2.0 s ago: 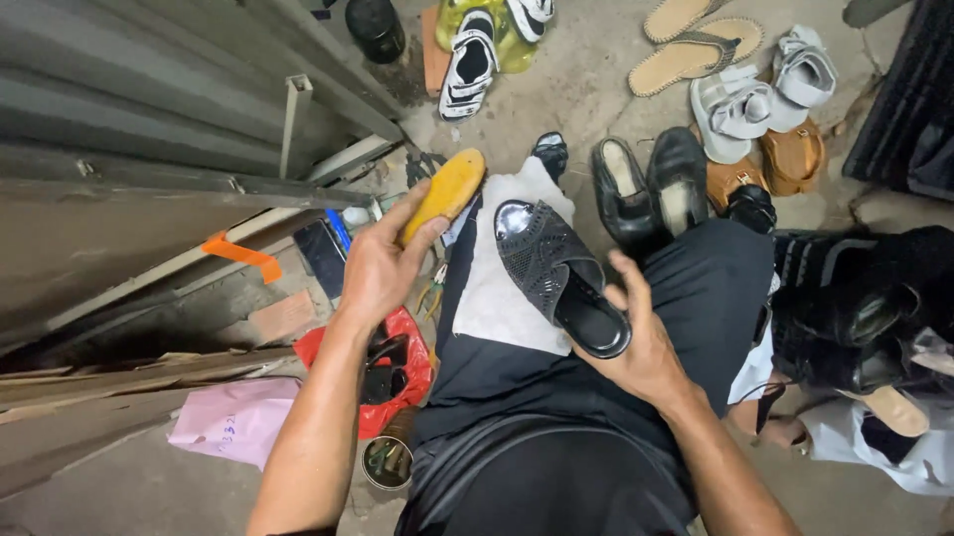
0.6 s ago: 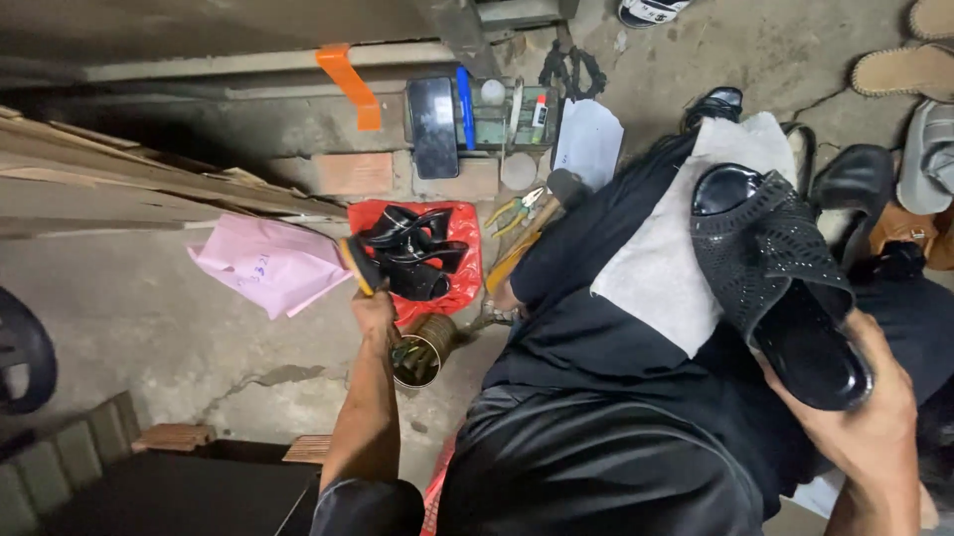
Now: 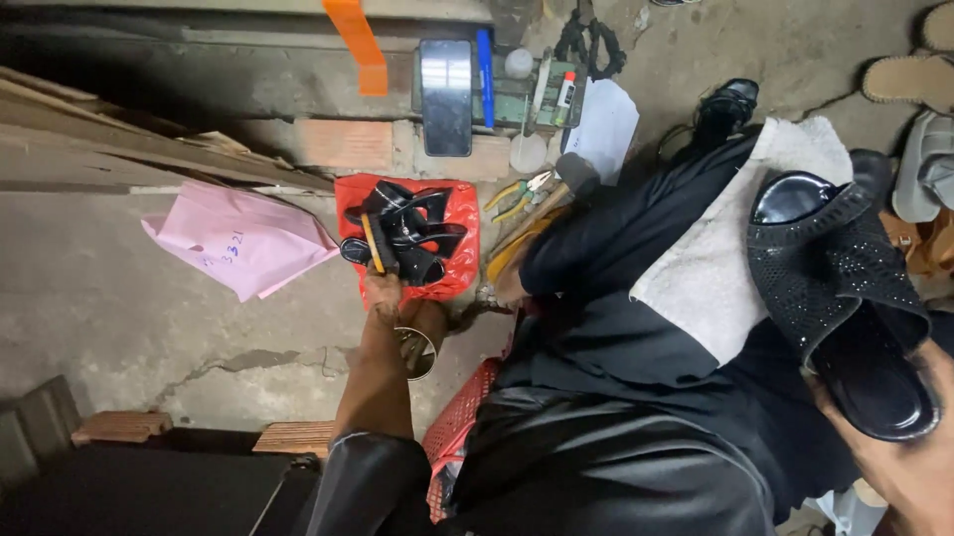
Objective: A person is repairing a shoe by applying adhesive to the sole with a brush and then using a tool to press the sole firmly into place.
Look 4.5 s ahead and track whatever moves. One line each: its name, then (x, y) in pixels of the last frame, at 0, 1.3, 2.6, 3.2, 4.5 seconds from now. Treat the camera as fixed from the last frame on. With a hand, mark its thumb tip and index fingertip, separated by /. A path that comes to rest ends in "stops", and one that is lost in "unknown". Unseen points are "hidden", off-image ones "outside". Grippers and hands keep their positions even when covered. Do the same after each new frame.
black studded heeled sandal: (838, 302) (819, 298) (868, 280) (673, 250) (396, 272)
black studded heeled sandal: (405, 262) (419, 271) (792, 381) (852, 355) (825, 386)
yellow wooden shoe brush: (377, 249) (327, 267) (799, 223) (627, 222) (510, 189)
left hand: (395, 264)/(388, 254) (381, 276)/(378, 269) (803, 294)/(807, 248) (625, 260)/(629, 238) (478, 204)/(471, 195)
right hand: (813, 380)/(881, 326) (811, 378)/(886, 320) (806, 366)/(900, 303) (742, 381)/(816, 315) (821, 424)/(899, 416)

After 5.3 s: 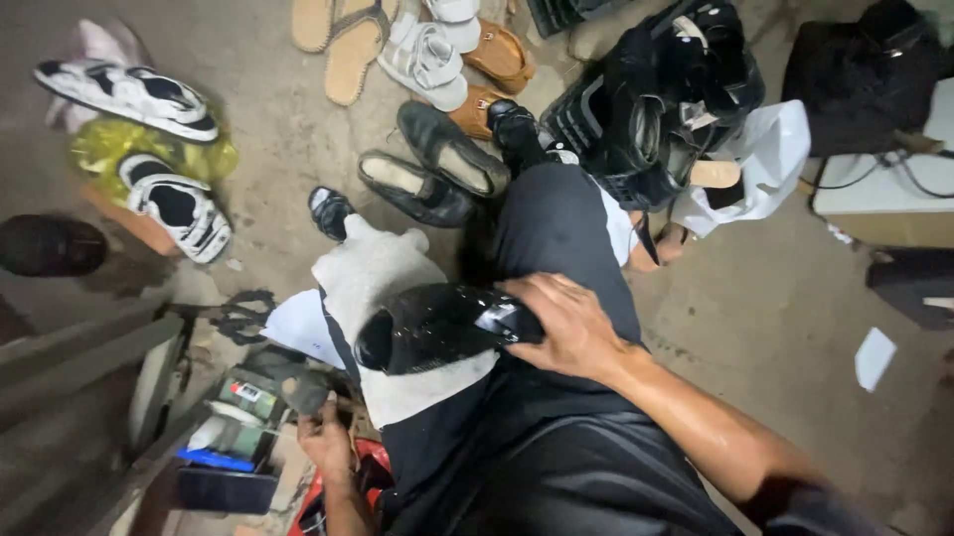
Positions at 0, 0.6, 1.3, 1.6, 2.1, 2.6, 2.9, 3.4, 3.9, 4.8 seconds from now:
black studded heeled sandal: (444, 328) (418, 339) (428, 352) (410, 354) (378, 326) (380, 334) (368, 341) (419, 344) (437, 362) (389, 356)
rubber mallet with wooden handle: (309, 396) (295, 427) (379, 395) (369, 412) (370, 388) (359, 389) (324, 416) (326, 382) (314, 387) (300, 367)
left hand: (330, 397)/(324, 395) (333, 446)/(321, 422) (393, 416)/(397, 452) (389, 433)/(390, 442) (387, 424)/(387, 421) (381, 415)/(379, 425) (348, 449)/(348, 452) (341, 418)/(359, 434) (323, 427)/(338, 437) (336, 404)/(333, 398)
right hand: (501, 345)/(505, 284) (469, 374)/(456, 304) (483, 334)/(460, 316) (464, 359)/(446, 314) (429, 360)/(419, 318) (429, 375)/(423, 335) (415, 376)/(389, 322) (469, 364)/(432, 329) (484, 381)/(447, 343) (433, 373)/(402, 335)

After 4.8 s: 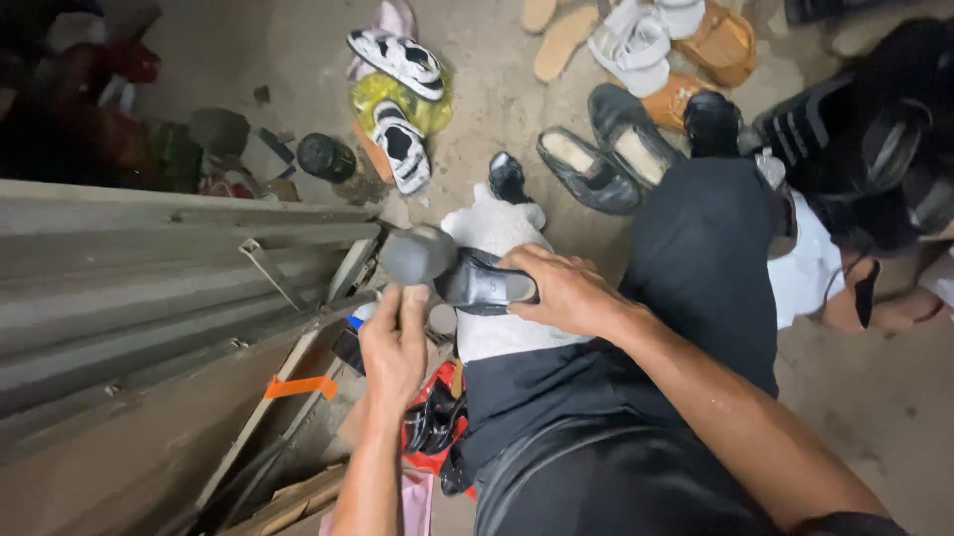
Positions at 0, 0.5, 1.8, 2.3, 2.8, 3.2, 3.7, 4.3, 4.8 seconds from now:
black studded heeled sandal: (484, 281) (491, 286) (447, 256) (444, 251) (475, 231) (473, 243) (483, 263) (501, 292) (495, 281)
rubber mallet with wooden handle: (416, 259) (463, 277) (448, 298) (471, 292) (436, 303) (459, 288) (422, 250) (426, 249) (492, 313)
left hand: (430, 295)/(431, 294) (468, 298)/(462, 290) (441, 331)/(448, 347) (457, 332)/(460, 341) (451, 336)/(456, 338) (460, 319)/(461, 309) (436, 290)/(436, 287) (433, 284)/(446, 296) (487, 338)/(473, 314)
right hand: (514, 310)/(502, 270) (512, 316)/(516, 269) (483, 298)/(469, 251) (490, 294)/(473, 243) (498, 295)/(506, 249) (488, 293)/(497, 223) (509, 327)/(505, 258) (550, 349)/(517, 277) (540, 346)/(524, 267)

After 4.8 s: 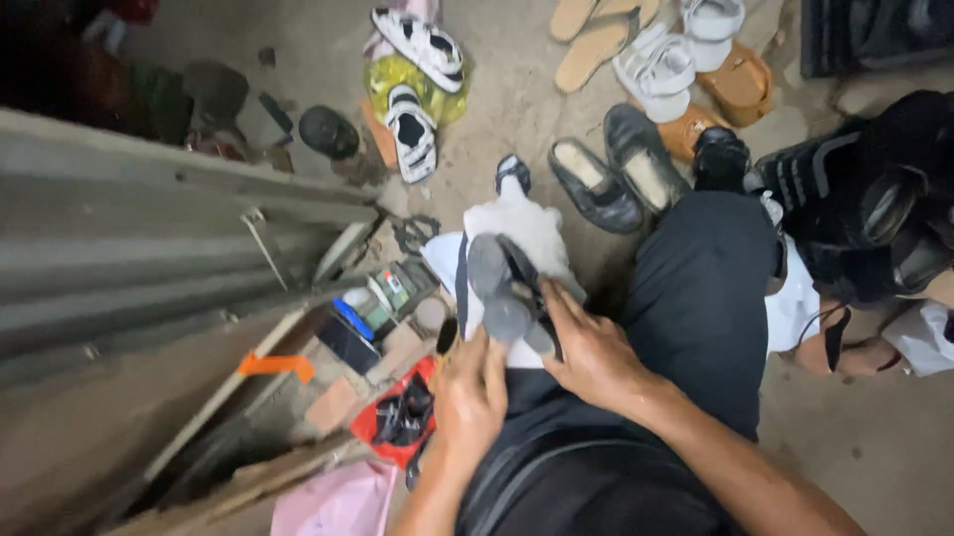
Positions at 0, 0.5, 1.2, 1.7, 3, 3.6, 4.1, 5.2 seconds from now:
black studded heeled sandal: (510, 286) (523, 300) (523, 304) (510, 303) (508, 279) (521, 282) (512, 286) (466, 255)
rubber mallet with wooden handle: (507, 319) (462, 236) (409, 262) (388, 266) (434, 242) (452, 221) (419, 275) (411, 299)
left hand: (499, 343)/(486, 316) (457, 260)/(458, 251) (425, 293)/(444, 309) (395, 299)/(416, 317) (421, 273)/(422, 271) (443, 247)/(442, 253) (417, 302)/(427, 320) (425, 327)/(437, 362)
right hand: (545, 356)/(541, 276) (558, 360)/(549, 284) (554, 360)/(545, 287) (558, 278)/(522, 325) (511, 329)/(532, 248) (543, 324)/(543, 256) (539, 335)/(540, 262) (496, 294)/(497, 237)

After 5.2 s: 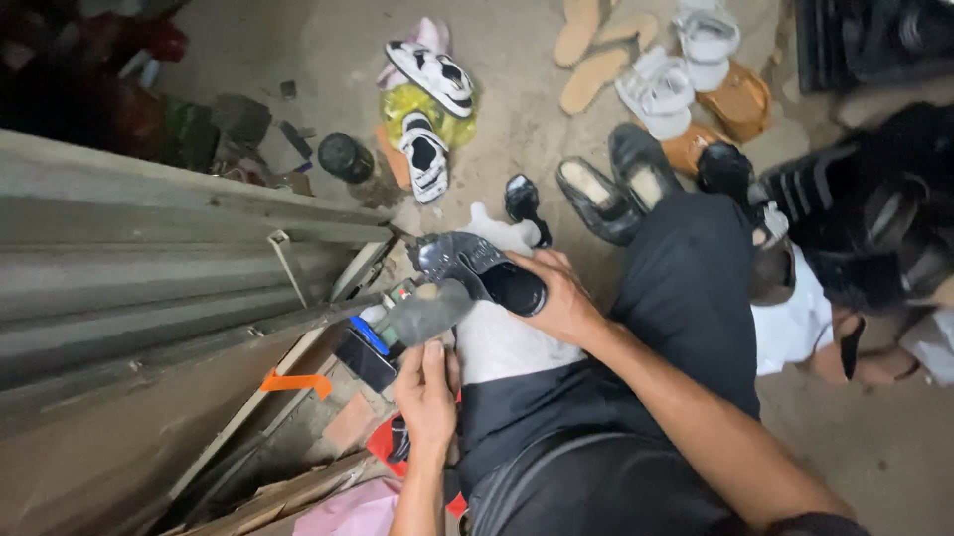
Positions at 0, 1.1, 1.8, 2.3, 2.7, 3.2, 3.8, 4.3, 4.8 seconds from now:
black studded heeled sandal: (480, 272) (464, 275) (478, 291) (500, 308) (511, 305) (534, 299) stops
rubber mallet with wooden handle: (429, 314) (460, 320) (453, 302) (439, 282) (466, 263) (402, 296) (470, 406) hidden hidden
left hand: (443, 340)/(455, 374) (456, 351)/(457, 388) (447, 335)/(462, 365) (456, 315)/(458, 341) (462, 289)/(462, 292) (409, 321)/(410, 311) (478, 430)/(468, 429) (465, 386)/(455, 380) (453, 374)/(456, 376)
right hand: (510, 309)/(509, 255) (484, 303)/(484, 271) (486, 328)/(494, 288) (512, 337)/(512, 304) (525, 346)/(528, 312) (546, 349)/(562, 289) (547, 344)/(567, 279) stops

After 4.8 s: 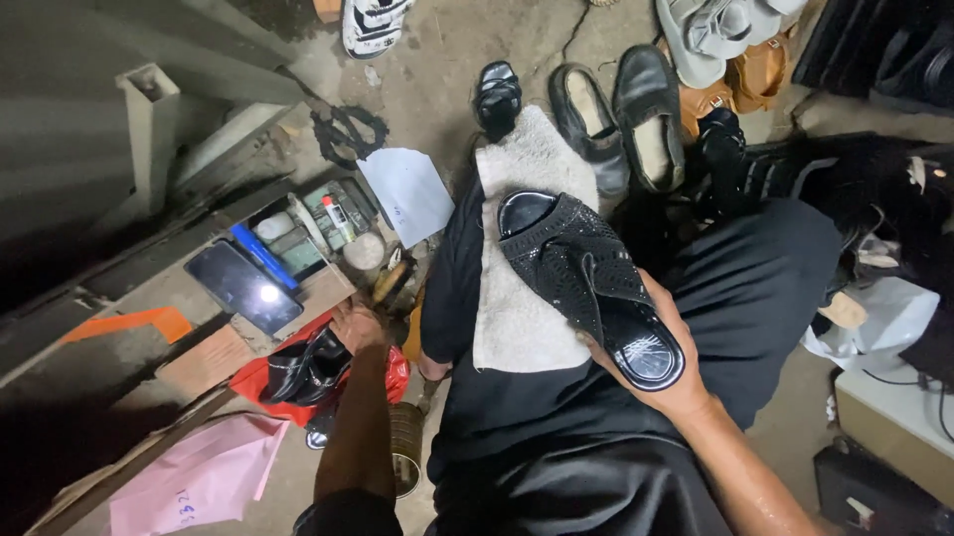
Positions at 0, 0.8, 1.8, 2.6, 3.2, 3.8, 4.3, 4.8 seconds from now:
black studded heeled sandal: (589, 286) (624, 285) (606, 313) (605, 308) (590, 291) (594, 305) (590, 310) (584, 295)
yellow wooden shoe brush: (388, 284) (539, 306) (633, 281) (591, 298) (717, 401) (687, 402) (631, 408) (618, 389)
left hand: (365, 304)/(364, 303) (500, 329)/(482, 297) (574, 312)/(566, 267) (541, 304)/(519, 263) (637, 400)/(635, 364) (646, 428)/(644, 406) (265, 290)/(203, 299) (268, 274)/(195, 285)
right hand: (589, 340)/(634, 267) (615, 346)/(651, 262) (620, 354)/(630, 287) (614, 358)/(630, 274) (603, 359)/(629, 284) (636, 365)/(615, 342) (617, 377)/(611, 348) (603, 361)/(601, 341)

